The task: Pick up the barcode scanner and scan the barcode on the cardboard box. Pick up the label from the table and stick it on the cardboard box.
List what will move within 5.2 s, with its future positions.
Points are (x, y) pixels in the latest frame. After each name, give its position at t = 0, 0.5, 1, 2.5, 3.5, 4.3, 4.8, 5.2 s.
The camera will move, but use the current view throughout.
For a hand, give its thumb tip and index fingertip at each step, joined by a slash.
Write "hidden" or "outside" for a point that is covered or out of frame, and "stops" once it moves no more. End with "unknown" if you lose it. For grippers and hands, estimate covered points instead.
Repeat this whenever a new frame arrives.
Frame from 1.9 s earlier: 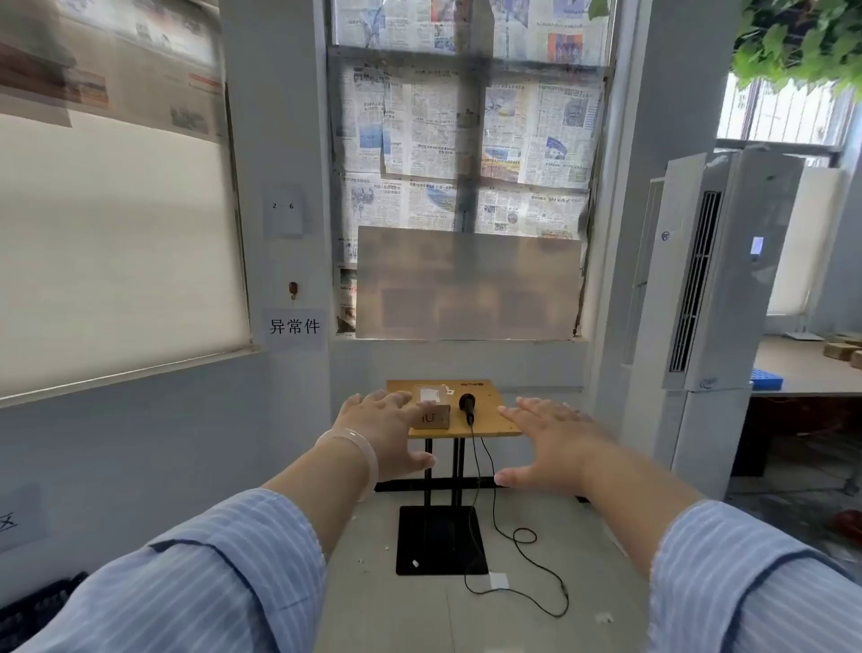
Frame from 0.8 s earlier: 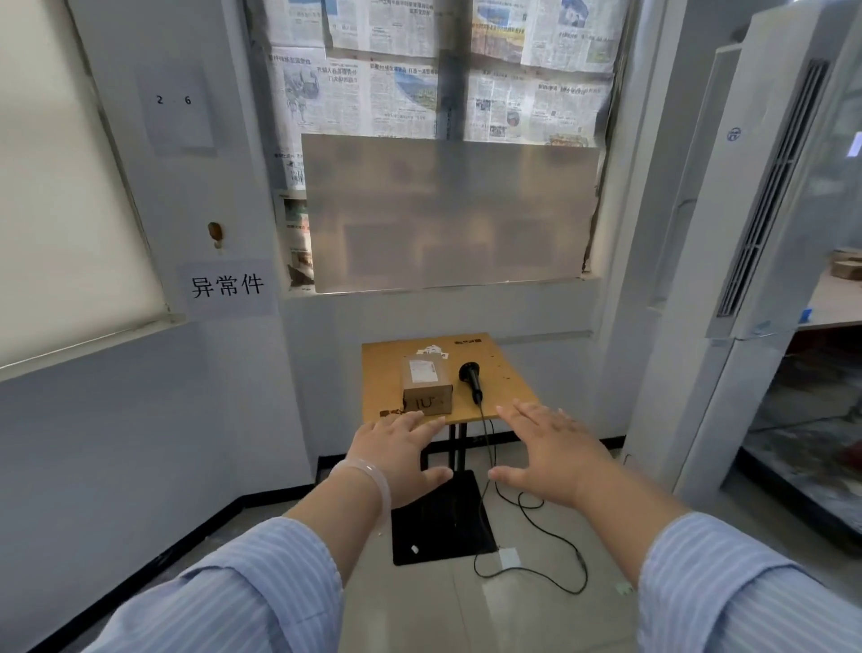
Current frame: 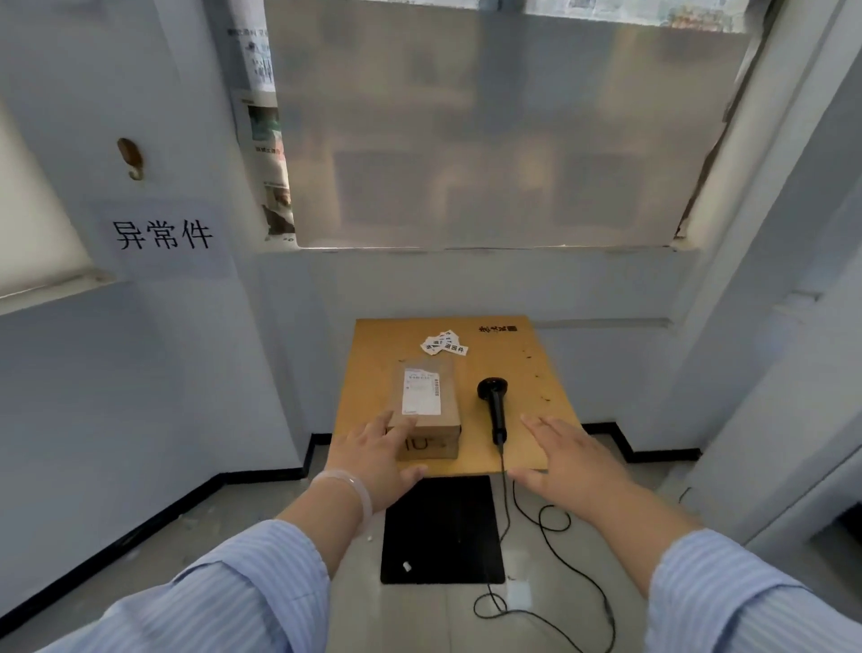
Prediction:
small cardboard box: (428, 407) (428, 407) (432, 399) (437, 372) (438, 393) stops
black barcode scanner: (496, 407) (496, 407) (493, 402) (470, 352) (495, 396) (497, 417) stops
left hand: (428, 461)/(415, 408) (411, 414)/(404, 383) (425, 411)/(413, 376) (435, 395)/(424, 359) (433, 408)/(421, 375) (420, 379)/(401, 361) (423, 344)/(427, 339) (428, 350)/(434, 349)
right hand: (508, 464)/(522, 408) (474, 419)/(489, 390) (479, 399)/(499, 367) (459, 344)/(471, 317) (484, 378)/(497, 362) (489, 364)/(505, 359) (460, 350)/(462, 345) (458, 350)/(461, 348)

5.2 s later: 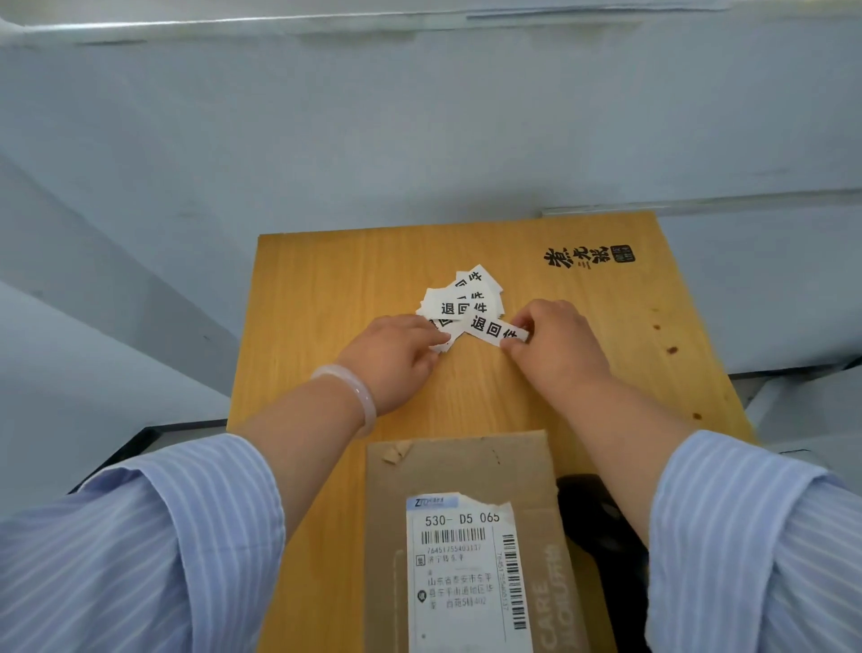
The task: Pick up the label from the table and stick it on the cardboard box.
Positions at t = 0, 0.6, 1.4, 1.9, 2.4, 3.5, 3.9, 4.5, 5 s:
white label with black Chinese characters: (496, 330) (479, 314) (649, 423) (717, 459) (708, 470) (663, 513) (672, 562) (686, 552) (737, 581)
left hand: (431, 348)/(445, 332) (448, 298)/(444, 315) (471, 465)/(534, 494) (496, 494)/(550, 500) (489, 506)/(544, 500) (472, 600)/(515, 581) unknown
right hand: (503, 336)/(509, 325) (502, 297)/(501, 294) (784, 359)/(753, 347) outside outside (844, 466)/(768, 409) (843, 478)/(788, 425) (849, 481)/(763, 421) outside/(772, 419)

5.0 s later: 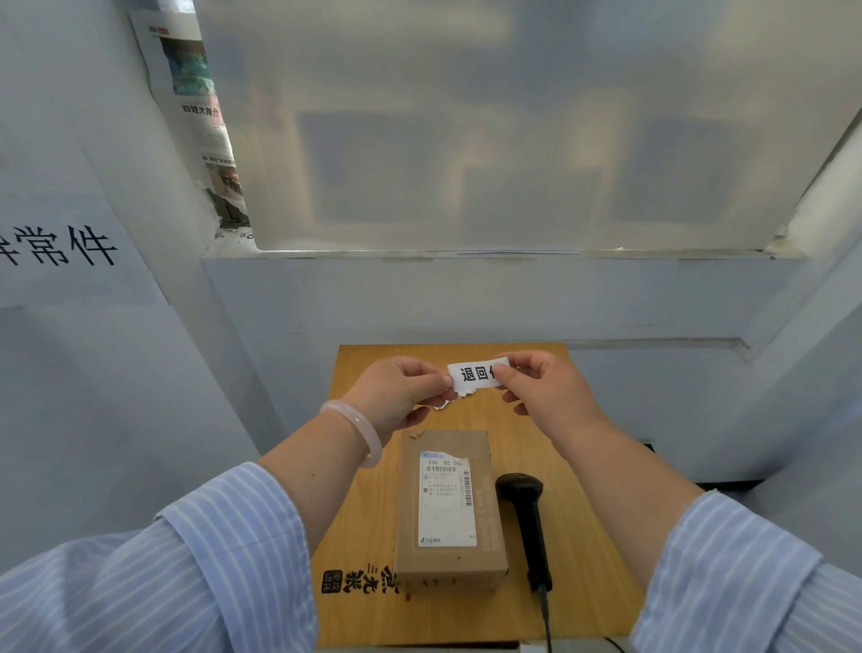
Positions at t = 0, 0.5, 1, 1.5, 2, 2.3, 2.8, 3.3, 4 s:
white label with black Chinese characters: (478, 373) (475, 369) (458, 378) (457, 389) (457, 388) (455, 387) (453, 387) (451, 405) (440, 435)
white label backing paper: hidden hidden hidden hidden hidden hidden (437, 381) (402, 406) (385, 472)
left hand: (451, 381)/(453, 382) (451, 380)/(451, 381) (459, 383)/(456, 391) (457, 385)/(456, 395) (456, 384)/(451, 393) (450, 388)/(449, 394) (434, 392)/(438, 395) (375, 406)/(380, 414) (390, 435)/(393, 430)
right hand: (497, 362)/(494, 359) (490, 368)/(504, 345) (458, 374)/(459, 380) (460, 380)/(457, 386) (458, 378)/(458, 385) (460, 383)/(457, 388) (465, 380)/(461, 387) (476, 397)/(474, 406) (458, 427)/(457, 437)

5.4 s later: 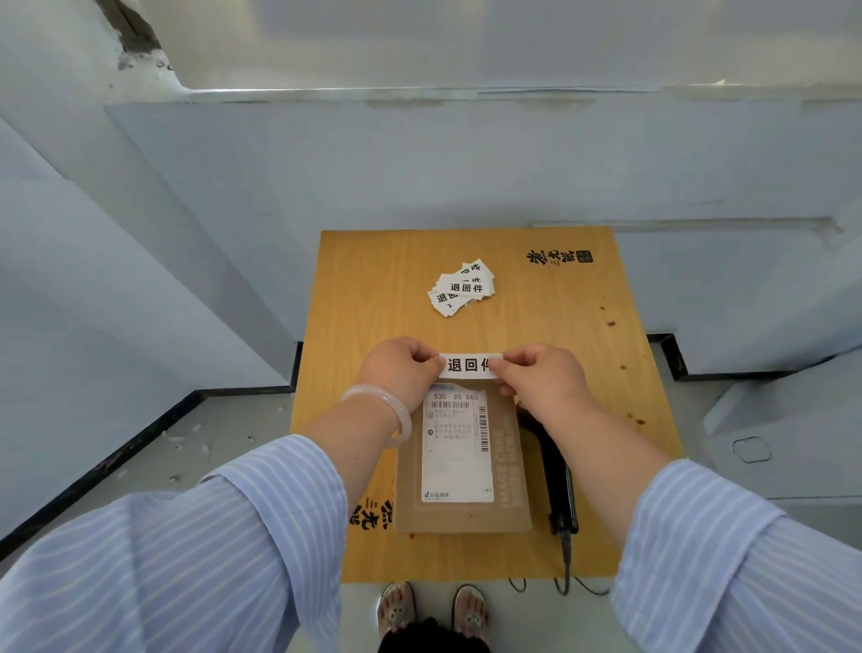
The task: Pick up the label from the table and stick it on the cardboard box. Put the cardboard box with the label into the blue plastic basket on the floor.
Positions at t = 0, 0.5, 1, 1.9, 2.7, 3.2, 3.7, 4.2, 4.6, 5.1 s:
small cardboard box: (462, 448) (462, 448) (462, 448) (460, 423) (441, 280) outside hidden hidden hidden hidden
white label with black Chinese characters: (470, 365) (470, 368) (470, 368) (472, 342) (454, 65) outside hidden hidden hidden hidden
left hand: (440, 353)/(439, 360) (439, 359)/(440, 363) (435, 359)/(432, 351) (446, 443)/(427, 365) (440, 340)/(355, 153) outside unknown
right hand: (492, 356)/(497, 356) (488, 360)/(500, 354) (492, 363)/(513, 352) (467, 444)/(497, 353) (458, 341)/(515, 122) outside unknown

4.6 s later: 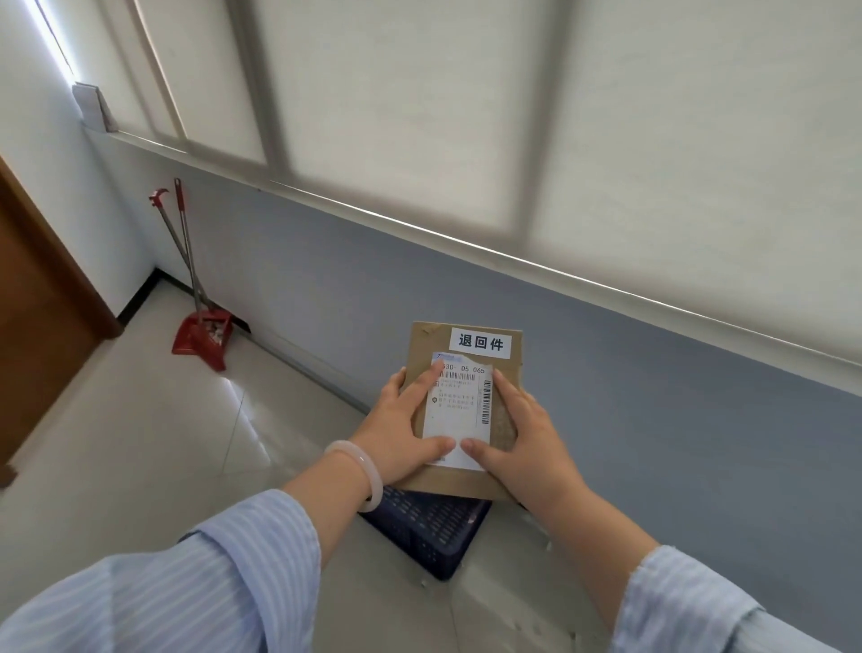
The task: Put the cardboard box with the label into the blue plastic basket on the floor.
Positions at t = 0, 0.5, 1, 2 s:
small cardboard box: (459, 411) (386, 343) (415, 354) (418, 480)
white label with black Chinese characters: (481, 342) (411, 299) (437, 323) (436, 463)
left hand: (452, 439)/(440, 359) (377, 361)/(384, 308) (404, 366)/(413, 328) (410, 488)/(420, 460)
right hand: (461, 439)/(495, 366) (377, 358)/(419, 317) (408, 367)/(443, 337) (411, 489)/(438, 470)

